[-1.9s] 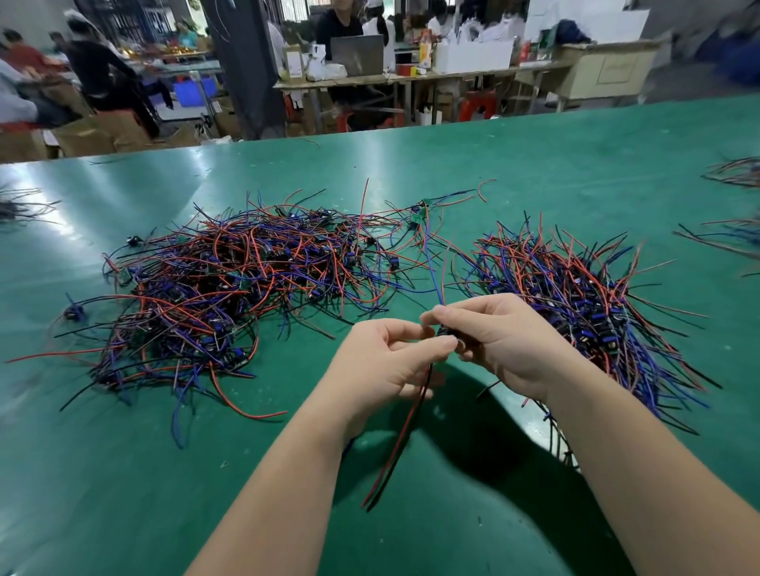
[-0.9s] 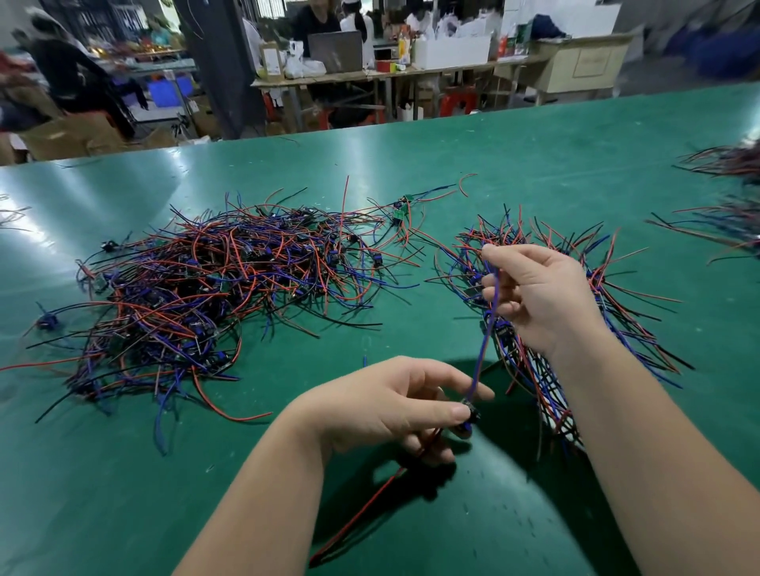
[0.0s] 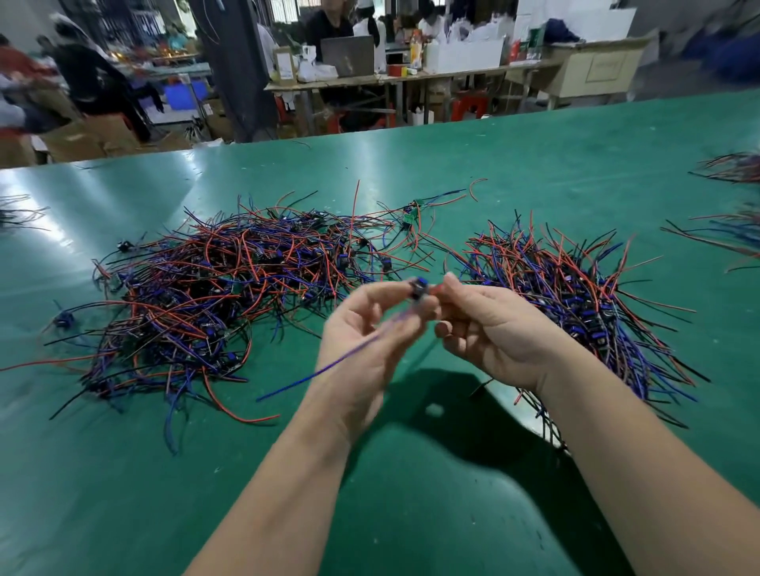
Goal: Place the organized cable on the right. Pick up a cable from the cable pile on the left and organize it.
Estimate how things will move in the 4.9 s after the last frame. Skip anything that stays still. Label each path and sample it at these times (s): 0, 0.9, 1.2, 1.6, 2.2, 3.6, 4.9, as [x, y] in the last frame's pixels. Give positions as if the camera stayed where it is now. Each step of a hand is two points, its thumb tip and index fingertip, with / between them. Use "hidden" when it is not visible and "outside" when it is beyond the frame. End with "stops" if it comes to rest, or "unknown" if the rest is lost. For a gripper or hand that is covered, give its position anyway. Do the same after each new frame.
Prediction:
multicolored cable with small black module: [419, 289] [445, 394] [408, 327] [508, 270] [614, 309] hidden hidden
multicolored cable with small black module: hidden hidden hidden hidden hidden [428, 306] [460, 420]
left hand: [426, 320]/[415, 290] [465, 398]/[448, 391] [402, 307]/[419, 328] [368, 279]/[431, 315] [326, 331]/[308, 303] [414, 319]/[420, 313] [475, 425]/[466, 414]
right hand: [441, 280]/[416, 295] [504, 267]/[494, 253] [408, 331]/[402, 323] [503, 280]/[495, 259] [625, 317]/[615, 312] [431, 285]/[429, 281] [463, 278]/[473, 289]

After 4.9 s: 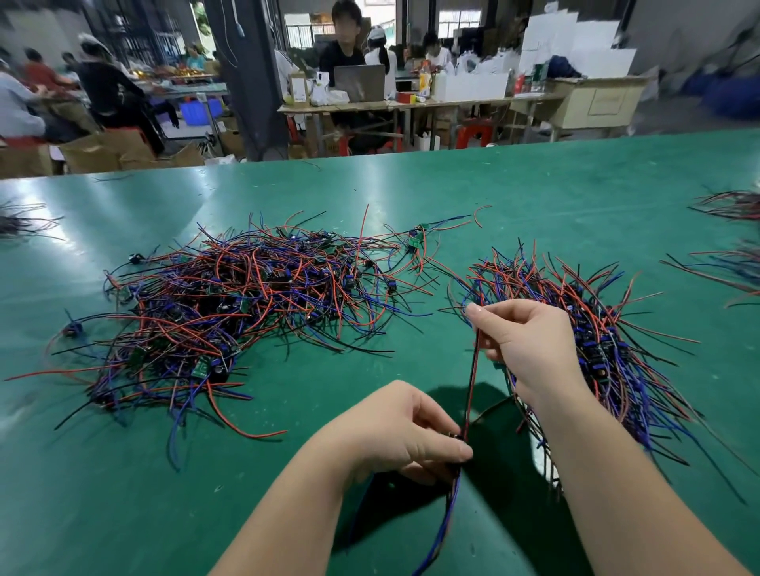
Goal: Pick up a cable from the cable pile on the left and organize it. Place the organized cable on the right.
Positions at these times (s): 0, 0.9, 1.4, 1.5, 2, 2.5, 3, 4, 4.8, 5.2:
multicolored cable with small black module: [460, 449] [354, 311] [439, 344] [438, 354] [456, 429] [419, 372] [483, 321] hidden hidden hidden
left hand: [474, 455]/[466, 442] [375, 305]/[347, 312] [416, 367]/[435, 349] [442, 355]/[430, 357] [468, 440]/[450, 403] [428, 362]/[432, 364] [423, 334]/[445, 330] [264, 359]/[241, 339] [352, 360]/[355, 346] [339, 350]/[340, 342]
right hand: [466, 305]/[475, 317] [429, 362]/[417, 355] [429, 326]/[434, 330] [425, 332]/[431, 337] [448, 313]/[464, 315] [467, 310]/[476, 313] [481, 332]/[486, 317] [452, 317]/[445, 306] [396, 387]/[392, 380] [389, 431]/[386, 425]

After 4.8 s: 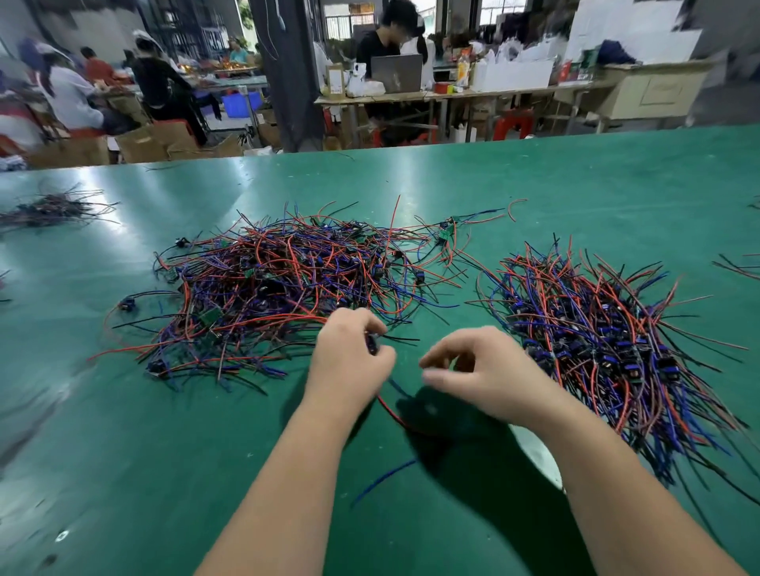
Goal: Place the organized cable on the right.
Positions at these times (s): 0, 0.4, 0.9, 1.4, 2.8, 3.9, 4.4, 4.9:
multicolored cable with small black module: [370, 344] [382, 353] [382, 294] [410, 289] [439, 325] [409, 292] [470, 312] [460, 361]
left hand: [380, 346]/[382, 332] [367, 335]/[368, 328] [371, 300]/[372, 306] [402, 297]/[399, 305] [447, 333]/[448, 315] [398, 290]/[397, 278] [448, 345]/[473, 330] [468, 357]/[465, 356]
right hand: [421, 374]/[417, 367] [412, 416]/[409, 410] [447, 369]/[447, 370] [445, 318]/[444, 307] [443, 323]/[438, 315] [463, 342]/[451, 329] [476, 302]/[467, 303] [461, 318]/[461, 322]

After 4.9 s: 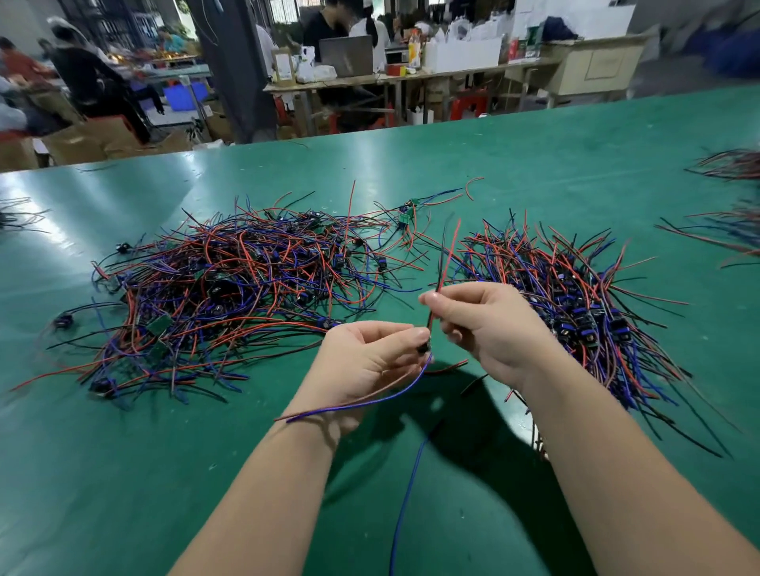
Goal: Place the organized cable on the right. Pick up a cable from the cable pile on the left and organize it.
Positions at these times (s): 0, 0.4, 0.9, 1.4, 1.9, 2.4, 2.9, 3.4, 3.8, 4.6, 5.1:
multicolored cable with small black module: [424, 344] [437, 370] [405, 340] [557, 321] hidden hidden hidden hidden hidden hidden hidden
multicolored cable with small black module: hidden hidden hidden [356, 353] [342, 342] [343, 301] [336, 281] [378, 296] [435, 284] [410, 362] [391, 304]
left hand: [430, 340]/[428, 339] [448, 363]/[439, 358] [406, 317]/[392, 329] [348, 344]/[362, 330] [339, 347]/[341, 312] [354, 304]/[338, 285] [331, 274]/[347, 274] [374, 287]/[390, 302] [429, 333]/[440, 307] [439, 330]/[454, 355] [391, 295]/[421, 287]
right hand: [422, 300]/[422, 305] [530, 255]/[527, 251] [394, 352]/[401, 338] [552, 330]/[552, 322] [506, 306]/[517, 308] [385, 304]/[413, 339] [426, 276]/[433, 323] [394, 285]/[389, 311] [447, 255]/[436, 264] [427, 275]/[433, 284] [483, 270]/[478, 255]

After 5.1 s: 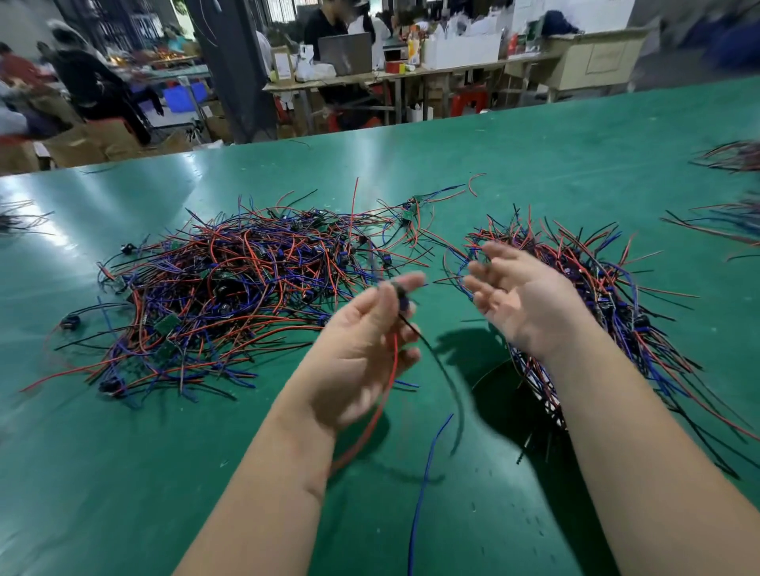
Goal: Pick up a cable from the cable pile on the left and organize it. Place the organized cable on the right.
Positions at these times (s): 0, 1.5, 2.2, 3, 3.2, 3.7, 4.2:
multicolored cable with small black module: [400, 298] [450, 385] [406, 337] [570, 298] [555, 317] hidden hidden
left hand: [401, 289]/[429, 281] [465, 391]/[449, 378] [416, 321]/[402, 328] [322, 350]/[342, 303] [331, 331]/[334, 300] [348, 325]/[349, 300] [345, 319]/[341, 322]
right hand: [488, 265]/[483, 249] [479, 266]/[484, 273] [524, 244]/[536, 216] [547, 310]/[556, 292] [542, 326]/[545, 304] [495, 264]/[501, 251] [390, 355]/[372, 340]

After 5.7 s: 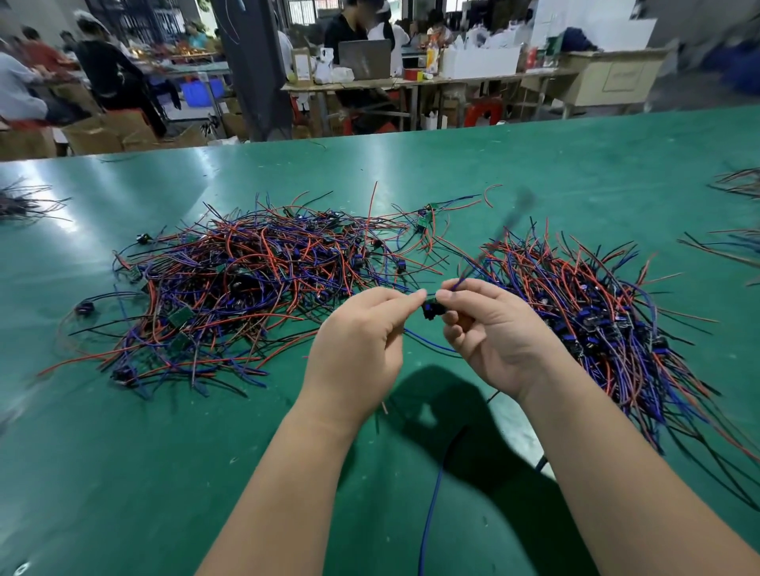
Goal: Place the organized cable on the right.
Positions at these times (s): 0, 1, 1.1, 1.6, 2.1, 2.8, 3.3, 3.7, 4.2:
multicolored cable with small black module: [432, 308] [448, 347] [457, 364] [389, 282] [435, 295] [462, 406] [417, 317] [605, 287] hidden
multicolored cable with small black module: hidden hidden [372, 319] [372, 319] [372, 319] [372, 319] [372, 319] [372, 319] [397, 278]
left hand: [389, 320]/[420, 285] [460, 349]/[454, 363] [466, 365]/[464, 377] [387, 273]/[392, 267] [449, 320]/[418, 301] [477, 417]/[467, 401] [414, 305]/[418, 320] [322, 298]/[324, 286] [346, 292]/[348, 293]
right hand: [437, 301]/[442, 293] [517, 250]/[544, 261] [521, 250]/[548, 262] [490, 285]/[480, 279] [445, 288]/[433, 290] [504, 269]/[508, 269] [403, 330]/[407, 311] [592, 292]/[598, 288] [504, 277]/[517, 304]

